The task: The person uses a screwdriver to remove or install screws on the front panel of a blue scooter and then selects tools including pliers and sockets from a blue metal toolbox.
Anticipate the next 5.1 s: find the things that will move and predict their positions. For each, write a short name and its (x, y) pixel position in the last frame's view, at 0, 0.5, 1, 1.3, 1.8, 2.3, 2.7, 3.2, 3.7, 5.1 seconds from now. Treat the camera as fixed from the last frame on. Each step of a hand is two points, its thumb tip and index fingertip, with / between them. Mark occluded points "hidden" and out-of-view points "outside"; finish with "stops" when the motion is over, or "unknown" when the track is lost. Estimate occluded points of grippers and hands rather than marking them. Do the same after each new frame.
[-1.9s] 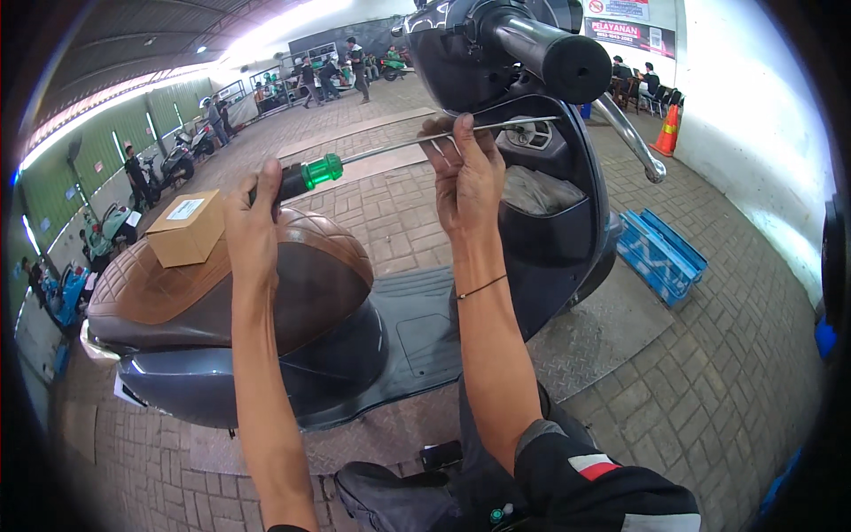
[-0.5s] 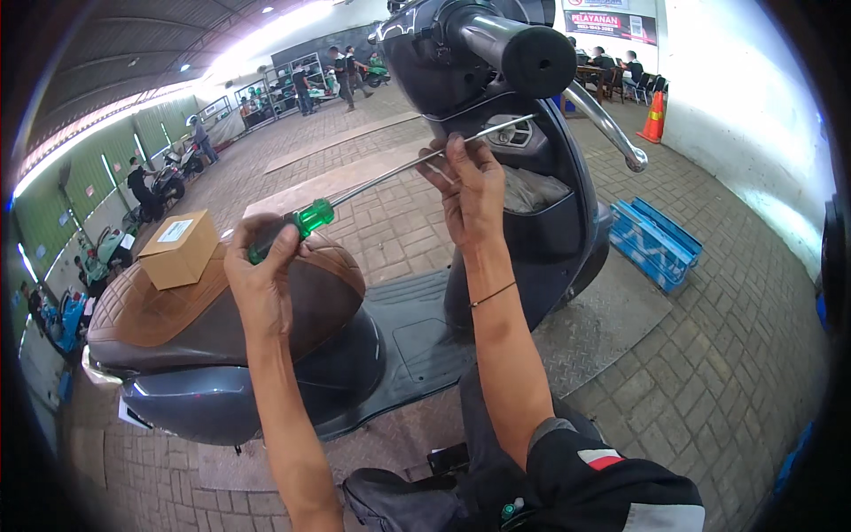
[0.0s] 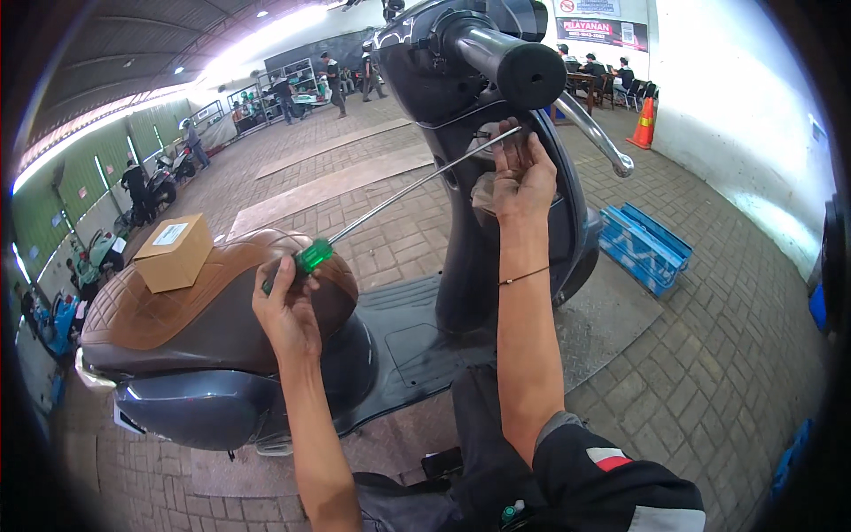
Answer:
long green-handled screwdriver: (362, 219) (317, 285) (299, 311) (301, 306) (310, 303) (312, 311) (297, 329) (304, 339) (307, 333) (378, 428)
left hand: (286, 259)/(286, 258) (243, 336)/(248, 334) (226, 363)/(230, 361) (226, 363)/(230, 362) (234, 355)/(237, 354) (238, 361)/(241, 359) (225, 381)/(228, 379) (232, 387)/(232, 384) (232, 379)/(234, 377) (302, 437)/(299, 429)
right hand: (537, 136)/(522, 124) (531, 125)/(525, 119) (533, 125)/(530, 120) (536, 145)/(530, 133) (536, 140)/(525, 118) (537, 124)/(531, 100) (534, 123)/(536, 110) (531, 123)/(533, 113) (530, 120)/(527, 111) (519, 433)/(513, 430)

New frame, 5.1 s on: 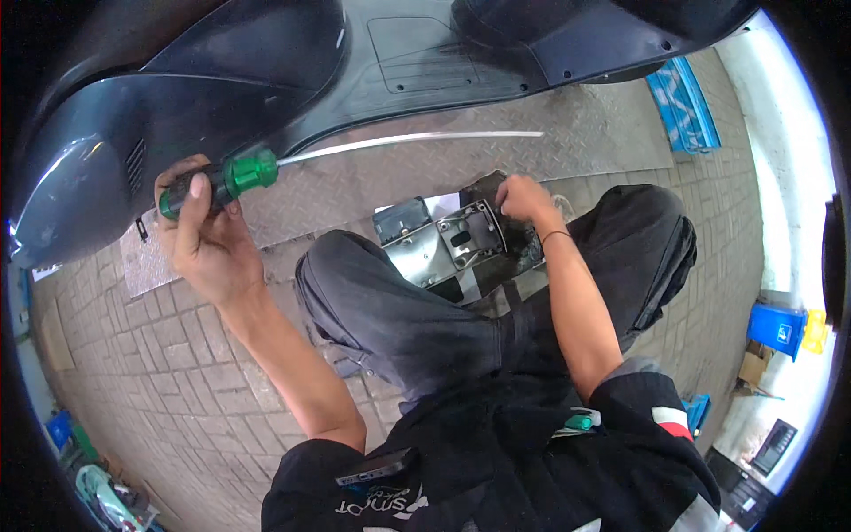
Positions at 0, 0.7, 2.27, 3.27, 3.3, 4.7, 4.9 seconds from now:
long green-handled screwdriver: (332, 150) (456, 143) (448, 50) hidden hidden (465, 72) (465, 72)
small metal socket: hidden hidden hidden hidden hidden (505, 179) (525, 149)
left hand: (186, 184)/(184, 168) (387, 101)/(380, 99) (475, 130)/(476, 168) (633, 106)/(624, 122) (632, 110)/(623, 125) (550, 456)/(552, 429) (516, 459)/(526, 433)
right hand: (507, 204)/(500, 198) (568, 164)/(563, 141) (627, 162)/(618, 136) (686, 100)/(687, 96) (686, 100)/(686, 97) (506, 181)/(496, 174) (528, 154)/(520, 146)

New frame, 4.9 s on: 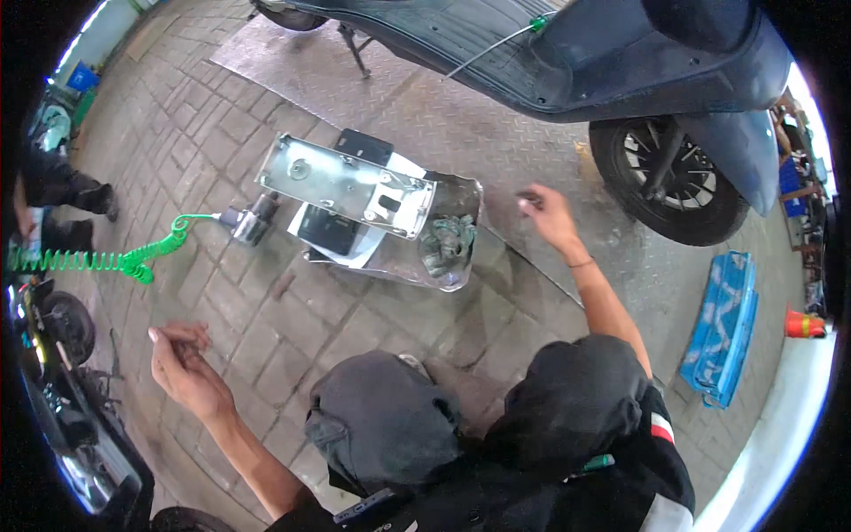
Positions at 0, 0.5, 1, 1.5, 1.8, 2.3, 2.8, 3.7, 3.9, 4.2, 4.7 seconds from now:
hex key set in green holder: hidden hidden hidden hidden hidden hidden hidden hidden (745, 344) (751, 382) (761, 380)
small metal socket: (525, 202) (713, 355) hidden hidden hidden hidden hidden hidden hidden hidden hidden
left hand: (156, 325)/(196, 339) (519, 176)/(495, 201) (735, 279)/(726, 279) (730, 313)/(720, 319) (725, 295)/(717, 302) (711, 292)/(702, 300) (714, 300)/(706, 283) (715, 299)/(706, 282) (716, 300)/(708, 281) (722, 305)/(718, 285) (729, 336)/(739, 304)
right hand: (525, 208)/(524, 196) (715, 351)/(718, 347) (732, 331)/(729, 337) (735, 336)/(737, 334) (727, 332)/(731, 324) (720, 313)/(718, 315) (723, 327)/(724, 316) (728, 330)/(727, 326) (746, 351)/(750, 345) (757, 383)/(758, 380) (768, 383)/(769, 380)

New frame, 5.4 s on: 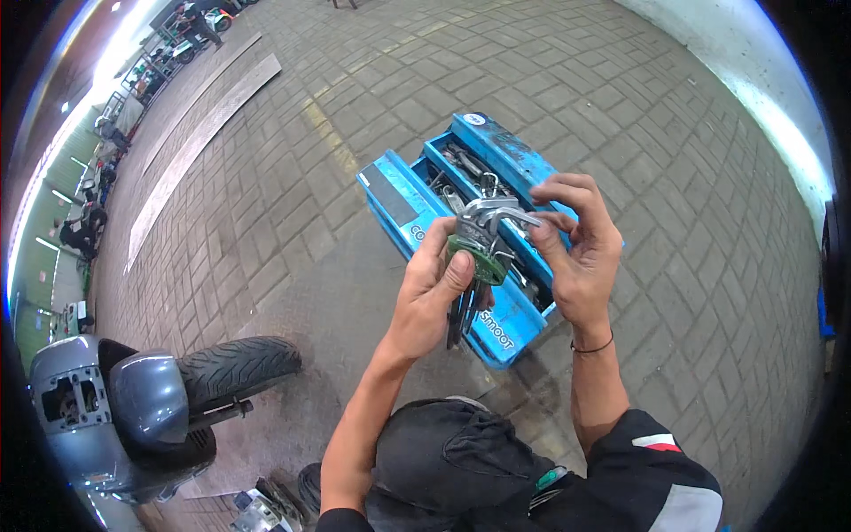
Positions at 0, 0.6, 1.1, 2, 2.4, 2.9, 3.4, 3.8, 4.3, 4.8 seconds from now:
blue metal cantilever toolbox: (481, 229) (481, 229) (481, 229) (481, 229) (481, 229) (481, 229) (481, 229) (487, 234) (480, 247) (471, 250)
hex key set in green holder: (477, 255) (459, 253) (445, 262) (462, 282) (464, 287) (440, 281) (439, 284) (528, 285) (542, 283) (505, 253)
left hand: (465, 249)/(475, 226) (482, 275)/(456, 223) (475, 279)/(447, 221) (493, 308)/(467, 242) (500, 326)/(480, 244) (471, 307)/(437, 234) (458, 296)/(449, 250) (420, 258)/(413, 266) (397, 279)/(404, 280) (378, 308)/(385, 306)
right hand: (528, 225)/(533, 192) (456, 280)/(483, 235) (446, 291)/(459, 249) (484, 305)/(483, 277) (486, 301)/(482, 284) (460, 306)/(467, 275) (463, 319)/(469, 275) (548, 320)/(545, 301) (561, 311)/(562, 291) (525, 290)/(523, 267)

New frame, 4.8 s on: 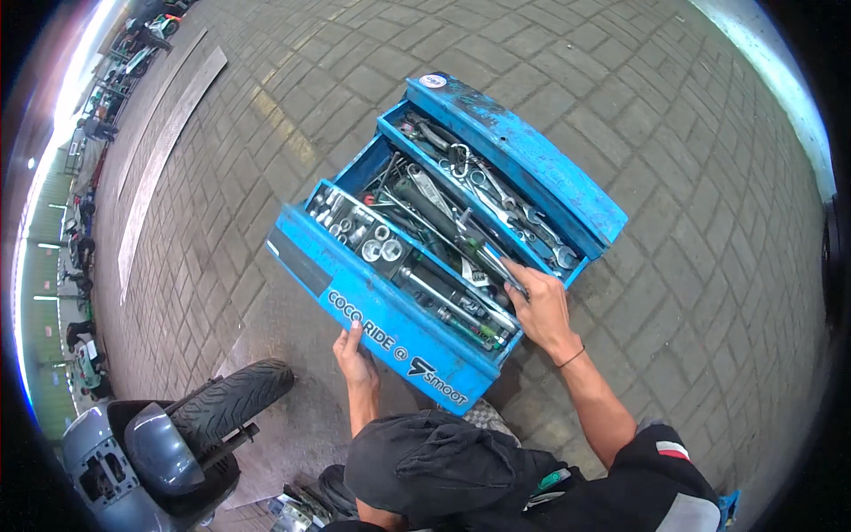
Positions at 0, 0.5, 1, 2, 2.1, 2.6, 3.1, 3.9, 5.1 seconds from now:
hex key set in green holder: (484, 245) (455, 217) hidden hidden hidden hidden hidden (455, 236) (400, 361)
metal T-handle wrench: hidden hidden (415, 217) (398, 161) (414, 190) (416, 225) (407, 231) stops
left hand: (353, 320)/(361, 314) (349, 327)/(362, 322) (350, 324)/(364, 322) (355, 321)/(370, 320) (353, 323)/(369, 321) (353, 322)/(369, 322) (352, 324)/(366, 323) (351, 327)/(364, 319) (370, 349)/(371, 318)
right hand: (512, 286)/(507, 260) (483, 264)/(465, 235) (466, 265)/(464, 247) (436, 164)/(439, 161) (451, 178)/(455, 175) (460, 265)/(455, 258) (472, 249)/(483, 222) (476, 266)/(467, 249) (438, 383)/(407, 352)

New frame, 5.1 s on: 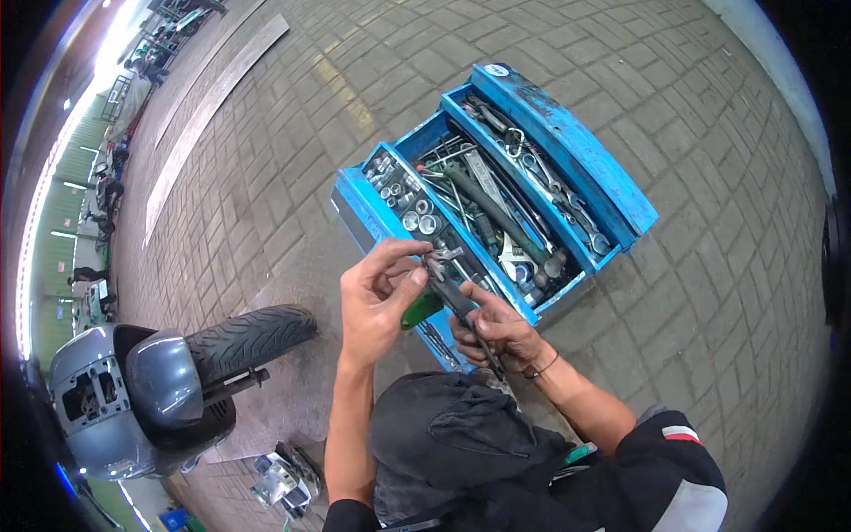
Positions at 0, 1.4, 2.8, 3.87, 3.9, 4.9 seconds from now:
hex key set in green holder: (449, 295) (498, 316) (415, 303) (354, 408) (357, 411) (380, 409)
left hand: (427, 274)/(431, 249) (457, 331)/(472, 284) (400, 248)/(404, 271) (323, 401)/(333, 397) (326, 403)/(336, 399) (356, 398)/(358, 395)
right hand: (482, 321)/(453, 294) (509, 304)/(478, 303) (421, 330)/(419, 300) (504, 277)/(477, 254) (503, 276)/(475, 252) (449, 252)/(446, 246)

